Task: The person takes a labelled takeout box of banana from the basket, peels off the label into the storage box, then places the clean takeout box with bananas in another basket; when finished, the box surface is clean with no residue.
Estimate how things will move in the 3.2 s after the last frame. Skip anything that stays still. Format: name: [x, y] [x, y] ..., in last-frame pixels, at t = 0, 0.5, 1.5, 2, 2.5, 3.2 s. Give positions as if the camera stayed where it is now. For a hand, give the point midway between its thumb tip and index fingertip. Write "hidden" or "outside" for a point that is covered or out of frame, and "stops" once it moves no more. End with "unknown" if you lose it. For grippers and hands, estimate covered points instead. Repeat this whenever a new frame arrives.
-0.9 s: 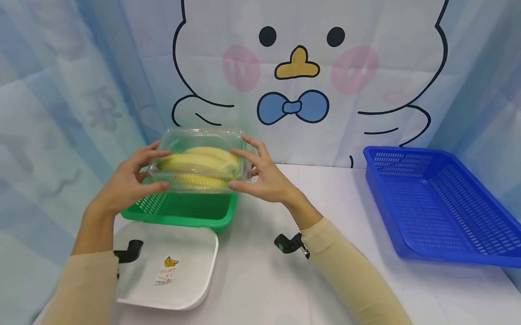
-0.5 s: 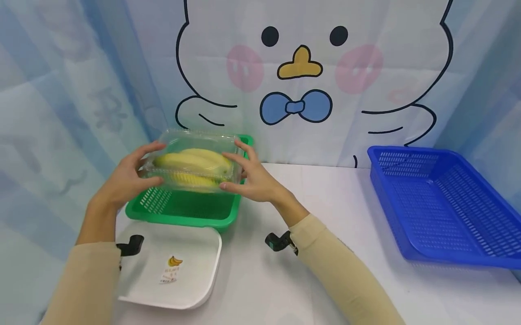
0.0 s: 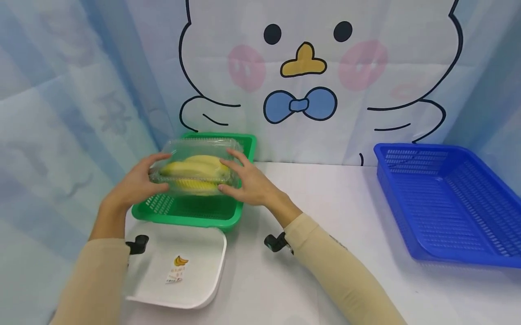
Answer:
clear plastic takeout box of bananas: [196, 168] [199, 168] [207, 176] [209, 175] stops
left hand: [174, 169] [178, 170] [179, 174] [181, 173] [197, 175] [223, 179]
right hand: [222, 173] [223, 174] [226, 182] [229, 180] [259, 178] [303, 185]

